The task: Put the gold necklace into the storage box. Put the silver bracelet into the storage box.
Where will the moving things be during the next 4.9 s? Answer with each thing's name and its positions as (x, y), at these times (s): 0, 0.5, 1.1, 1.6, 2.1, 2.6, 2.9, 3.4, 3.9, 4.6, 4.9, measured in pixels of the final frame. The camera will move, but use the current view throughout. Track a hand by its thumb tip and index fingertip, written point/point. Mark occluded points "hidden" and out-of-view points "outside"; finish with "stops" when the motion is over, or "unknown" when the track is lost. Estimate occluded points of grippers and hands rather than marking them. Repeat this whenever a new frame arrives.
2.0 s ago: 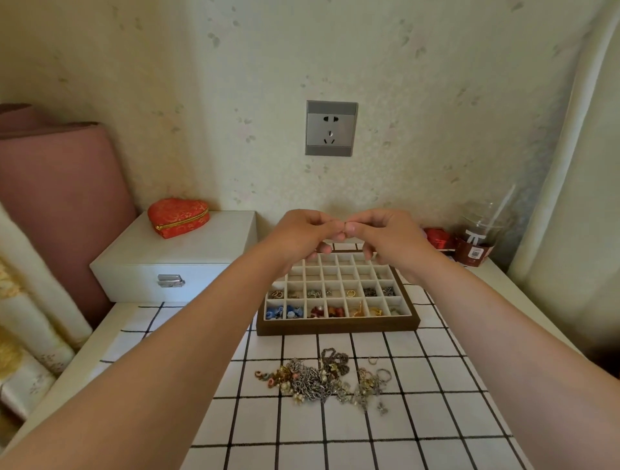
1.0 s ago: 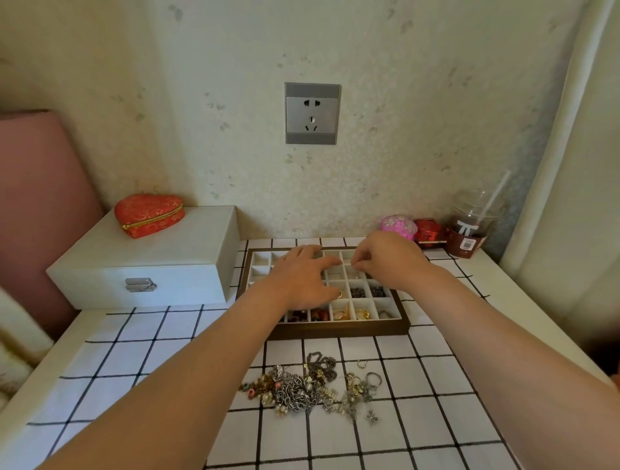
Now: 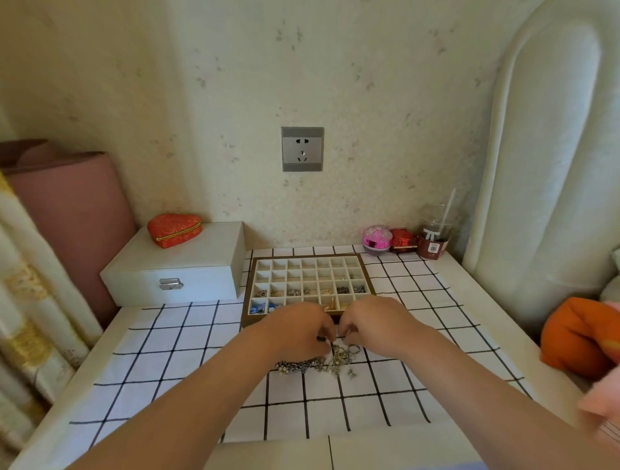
gold necklace with red beads: (265, 356) (265, 356) (265, 356) (265, 356) (265, 356) (265, 356) (265, 356) (266, 356) (255, 334) (237, 337) (262, 249)
small gold hoop earring: (339, 338) (333, 312) (327, 268) (327, 261) (322, 273) hidden hidden hidden hidden hidden hidden
left hand: (331, 343)/(340, 335) (330, 320)/(333, 312) (325, 270)/(324, 271) (301, 276)/(302, 266) (308, 287)/(305, 265) (293, 292)/(297, 281) (261, 333)/(270, 334) (249, 348)/(252, 350) (247, 290)/(256, 287) (229, 266)/(216, 281) (241, 226)/(251, 237)
right hand: (342, 335)/(334, 331) (335, 312)/(332, 317) (329, 268)/(326, 270) (325, 259)/(322, 262) (324, 268)/(322, 275) (306, 293)/(300, 294) (278, 331)/(269, 332) (288, 338)/(280, 339) (250, 311)/(249, 307) (276, 287)/(275, 287) (277, 266)/(267, 273)

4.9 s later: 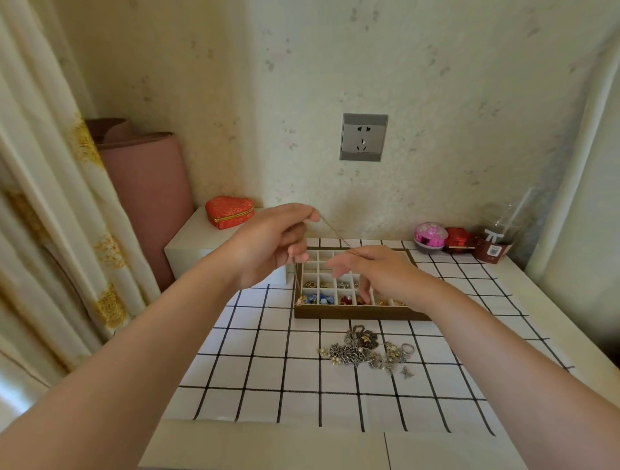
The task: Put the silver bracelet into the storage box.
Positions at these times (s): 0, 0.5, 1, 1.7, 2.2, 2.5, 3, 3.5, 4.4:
gold necklace with red beads: (325, 237) (356, 232) (355, 207) (361, 239) (361, 260) (360, 267) stops
left hand: (308, 212)/(318, 224) (331, 163)/(338, 172) (319, 153)/(327, 160) (364, 192)/(363, 201) (363, 231)/(364, 235) (371, 251)/(370, 253) (358, 271)/(359, 265) (343, 290)/(344, 288) (349, 335)/(353, 336)
right hand: (339, 255)/(326, 262) (352, 250)/(354, 267) (373, 220)/(368, 227) (364, 252)/(355, 243) (356, 261)/(360, 267) (361, 262)/(364, 266) (366, 265)/(354, 269) (359, 292)/(348, 296) (368, 325)/(358, 322)

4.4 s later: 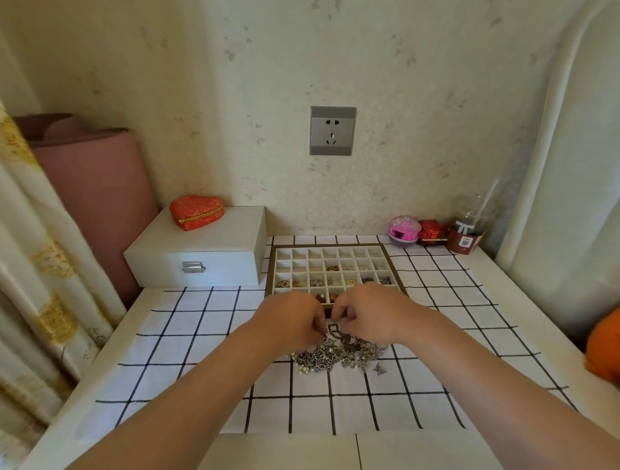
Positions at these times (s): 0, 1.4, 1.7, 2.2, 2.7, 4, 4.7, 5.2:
small silver ring: (329, 326) (290, 261) (279, 270) hidden hidden hidden hidden hidden
left hand: (321, 335)/(325, 336) (280, 269)/(283, 268) (273, 289)/(265, 274) (277, 303)/(270, 288) (278, 296)/(270, 272) (324, 324)/(331, 328) (314, 300)/(314, 307) (314, 274)/(315, 282)
right hand: (340, 323)/(331, 321) (295, 262)/(292, 259) (276, 269)/(276, 273) (289, 271)/(277, 277) (311, 278)/(296, 281) (337, 329)/(329, 326) (314, 305)/(316, 299) (319, 280)/(315, 283)

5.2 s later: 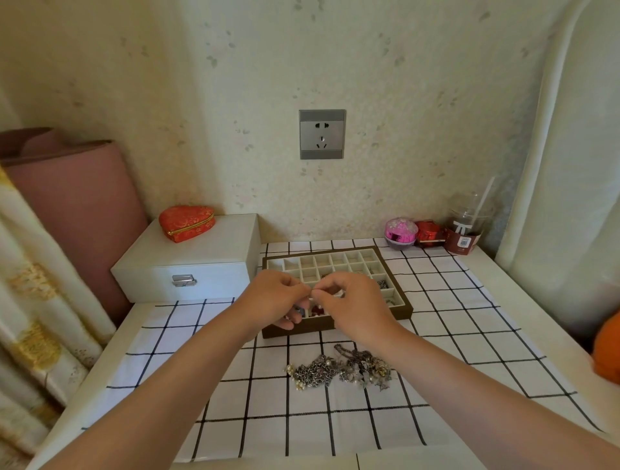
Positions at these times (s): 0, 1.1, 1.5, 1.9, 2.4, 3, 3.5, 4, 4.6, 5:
silver chain bracelet: (316, 372) (316, 372) (316, 372) (316, 372) (316, 372) (316, 372) (316, 373) (308, 352) (287, 338) (285, 280)
left hand: (308, 284)/(310, 292) (328, 298)/(340, 284) (318, 292)/(323, 272) (316, 301)/(322, 277) (311, 315)/(320, 313) (286, 371)/(295, 365) (307, 369)/(306, 366) (304, 314)/(305, 315) (299, 298)/(286, 308) (282, 174)/(295, 192)
right hand: (313, 290)/(309, 293) (334, 274)/(334, 280) (326, 285)/(326, 288) (333, 281)/(340, 289) (334, 304)/(322, 308) (337, 349)/(327, 349) (326, 348)/(324, 351) (305, 325)/(307, 331) (327, 271)/(355, 287) (268, 331)/(258, 323)

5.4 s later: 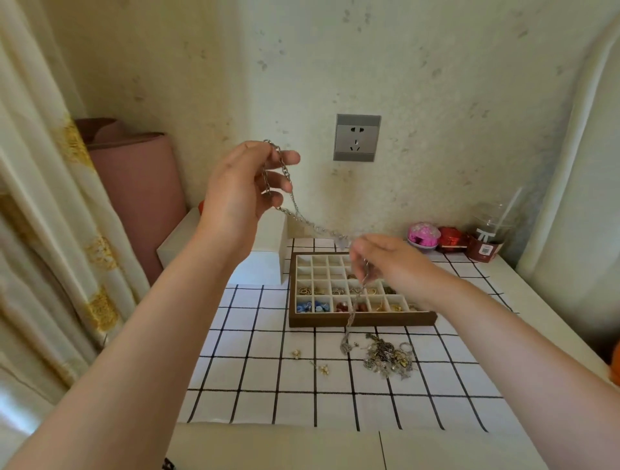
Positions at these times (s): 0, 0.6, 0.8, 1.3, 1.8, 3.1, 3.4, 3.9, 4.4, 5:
silver chain bracelet: (325, 233) (344, 217) (345, 221) (353, 213) (339, 235) (337, 273) stops
left hand: (268, 153)/(274, 160) (314, 239)/(314, 248) (325, 237)/(346, 213) (356, 228)/(359, 234) (347, 249)/(351, 254) (333, 279)/(338, 263) (324, 273)/(331, 263) (328, 264)/(325, 270) (329, 270)/(336, 267) (336, 276)/(338, 263)
right hand: (353, 245)/(349, 268) (356, 173)/(352, 187) (348, 171)/(350, 186) (356, 176)/(356, 179) (338, 198)/(338, 201) (350, 258)/(340, 257) (354, 269)/(333, 270) (346, 268)/(331, 268) (357, 270)/(333, 273) (357, 265)/(334, 266)

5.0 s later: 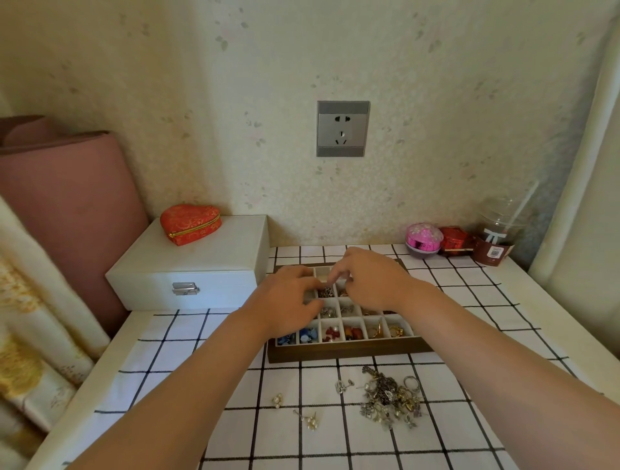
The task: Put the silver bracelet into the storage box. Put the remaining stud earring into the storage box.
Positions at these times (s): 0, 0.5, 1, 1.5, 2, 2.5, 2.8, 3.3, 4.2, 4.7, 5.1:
silver stud earring: (341, 387) (341, 387) (341, 387) (341, 387) (341, 387) (341, 387) (341, 387) (341, 387) (341, 387) (357, 398) (356, 392)
left hand: (324, 295)/(326, 278) (318, 299)/(319, 275) (337, 374)/(351, 369) (316, 380)/(321, 382) (325, 375)/(328, 376) (341, 274)/(330, 264) (343, 258)/(337, 251) (333, 296)/(340, 282) (334, 332)/(341, 327) (351, 395)/(359, 397) (337, 389)/(348, 379)
right hand: (349, 281)/(322, 282) (346, 287)/(317, 277) (352, 374)/(341, 370) (354, 377)/(345, 381) (345, 356)/(332, 359) (333, 271)/(332, 266) (339, 256)/(337, 252) (349, 299)/(351, 305) (353, 307)/(347, 311) (366, 411)/(355, 398) (359, 408)/(352, 398)

